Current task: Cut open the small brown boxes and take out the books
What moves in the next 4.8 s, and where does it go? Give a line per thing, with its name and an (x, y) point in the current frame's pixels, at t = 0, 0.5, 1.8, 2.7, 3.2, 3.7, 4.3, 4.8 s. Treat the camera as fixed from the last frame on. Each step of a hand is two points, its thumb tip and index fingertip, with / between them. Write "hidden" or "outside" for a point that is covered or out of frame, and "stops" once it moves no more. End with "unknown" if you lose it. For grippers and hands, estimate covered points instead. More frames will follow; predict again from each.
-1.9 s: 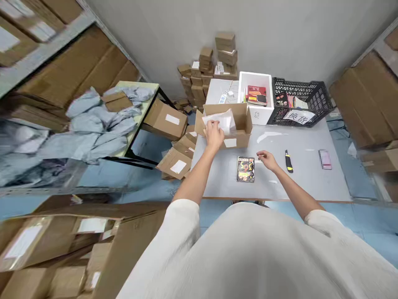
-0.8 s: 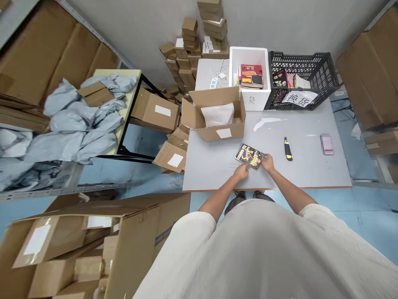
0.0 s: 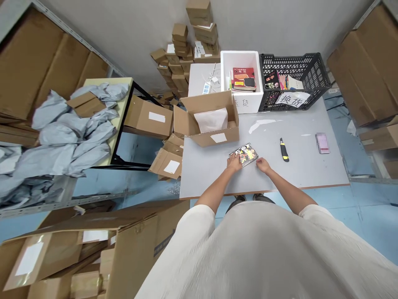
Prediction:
black book with colorful 365 cover: (244, 155) (248, 160) (254, 143) (256, 150) (254, 144) (251, 151) (262, 147) (273, 129)
left hand: (241, 164)/(241, 156) (245, 167)/(241, 162) (258, 146)/(256, 146) (246, 148)/(242, 148) (255, 147)/(251, 146) (246, 148)/(242, 147) (260, 161)/(256, 156) (270, 142)/(264, 138)
right hand: (257, 164)/(257, 162) (254, 164)/(257, 158) (257, 155)/(256, 150) (262, 152)/(263, 151) (254, 159)/(252, 153) (260, 157)/(261, 154) (269, 158)/(270, 159) (282, 141)/(281, 139)

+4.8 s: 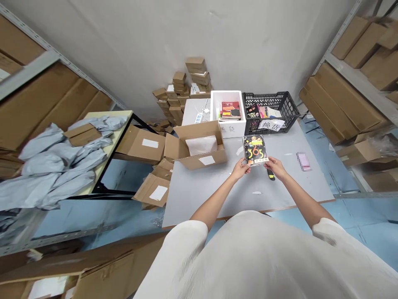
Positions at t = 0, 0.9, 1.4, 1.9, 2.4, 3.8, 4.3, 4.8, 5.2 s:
black book with colorful 365 cover: (255, 150) (257, 117) (254, 112) stops
open cardboard box with white label: (200, 148) (200, 148) (200, 148) (200, 148) (200, 148) (164, 160) (159, 177) (154, 192) (154, 192)
left hand: (253, 163)/(249, 159) (253, 125)/(249, 124) (254, 127)/(252, 126) (253, 133)/(251, 132) (237, 153)/(235, 153) (135, 191)/(114, 187) unknown
right hand: (263, 161)/(263, 159) (263, 123)/(264, 122) (261, 123)/(261, 120) (259, 132)/(258, 131) (245, 151)/(244, 150) (168, 158)/(178, 139) (181, 170)/(182, 161) (180, 194)/(179, 190) (128, 244)/(129, 238)

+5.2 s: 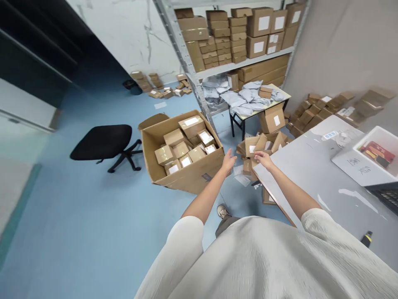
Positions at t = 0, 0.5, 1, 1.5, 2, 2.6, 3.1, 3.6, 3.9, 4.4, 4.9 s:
brown box with taped center seam: (197, 154) (197, 154) (197, 154) (195, 157) (198, 159) (193, 153) (188, 134) (219, 125) (255, 139) (288, 161) (292, 161)
left hand: (238, 156)/(232, 148) (190, 160)/(188, 153) (182, 159)/(180, 157) (191, 162)/(191, 161) (195, 161)/(194, 161) (192, 159)/(191, 156) (186, 142)/(185, 138) (214, 136)/(214, 127) (246, 148)/(251, 138) (280, 165)/(285, 158) (270, 158)/(273, 151)
right hand: (254, 156)/(254, 154) (208, 154)/(208, 152) (197, 151)/(198, 150) (203, 158)/(201, 158) (202, 161)/(202, 159) (198, 152)/(200, 152) (194, 137)/(196, 136) (224, 130)/(226, 128) (258, 146)/(260, 145) (288, 169)/(289, 167) (277, 157)/(277, 154)

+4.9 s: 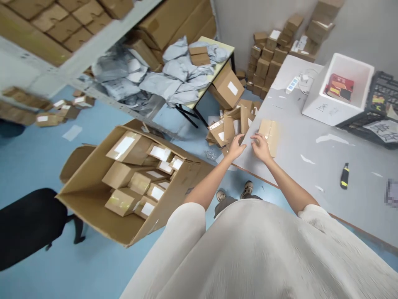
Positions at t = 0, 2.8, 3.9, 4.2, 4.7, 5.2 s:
small brown box with white label: (177, 164) (157, 171) (240, 156) (248, 152) (262, 145) (268, 144)
left hand: (245, 145)/(245, 135) (156, 177)/(153, 173) (234, 169)/(234, 158) (243, 163)/(244, 153) (255, 154)/(259, 145) (222, 167)/(222, 159)
right hand: (252, 143)/(250, 138) (159, 169)/(160, 167) (242, 166)/(245, 155) (249, 162)/(254, 155) (256, 155)/(258, 150) (221, 161)/(221, 159)

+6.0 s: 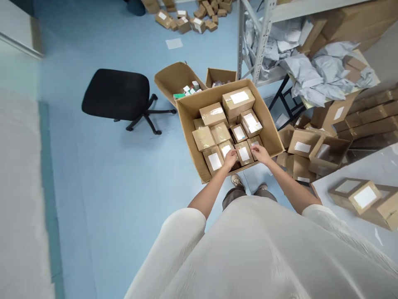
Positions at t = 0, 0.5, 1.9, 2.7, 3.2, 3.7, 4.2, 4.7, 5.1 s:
small brown box with white label: (226, 150) (228, 151) (248, 135) (337, 180) (351, 189) (370, 201) (374, 203) (373, 198) (362, 190)
left hand: (237, 155)/(238, 150) (225, 161)/(225, 157) (247, 150)/(244, 139) (331, 192)/(332, 177) (337, 196)/(347, 187) (353, 206)/(365, 201) (350, 206)/(361, 203) (350, 192)/(358, 189) (347, 186)/(357, 182)
right hand: (251, 151)/(250, 150) (235, 163)/(231, 160) (253, 144)/(254, 144) (333, 191)/(332, 190) (337, 202)/(337, 196) (351, 211)/(351, 205) (358, 214)/(357, 206) (360, 203)/(360, 197) (357, 204)/(358, 198)

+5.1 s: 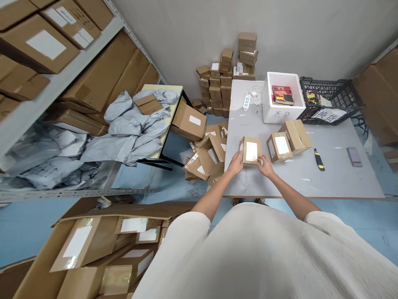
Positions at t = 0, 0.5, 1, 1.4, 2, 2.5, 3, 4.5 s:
small brown box with white label: (280, 146) (280, 146) (280, 146) (281, 145) (279, 143) (268, 146) (262, 149) (255, 148)
small brown box with white label: (251, 151) (241, 151) (235, 151) stops
left hand: (242, 162)/(243, 151) (235, 169)/(239, 160) (234, 167)/(238, 159) (265, 163)/(271, 155) (273, 162)/(278, 152) (264, 160)/(267, 151) (254, 167)/(259, 160) (290, 156)/(293, 146)
right hand: (258, 163)/(256, 158) (246, 168)/(245, 159) (250, 166)/(250, 158) (277, 161)/(277, 154) (282, 161)/(279, 155) (273, 161)/(271, 154) (267, 164)/(265, 155) (301, 150)/(301, 143)

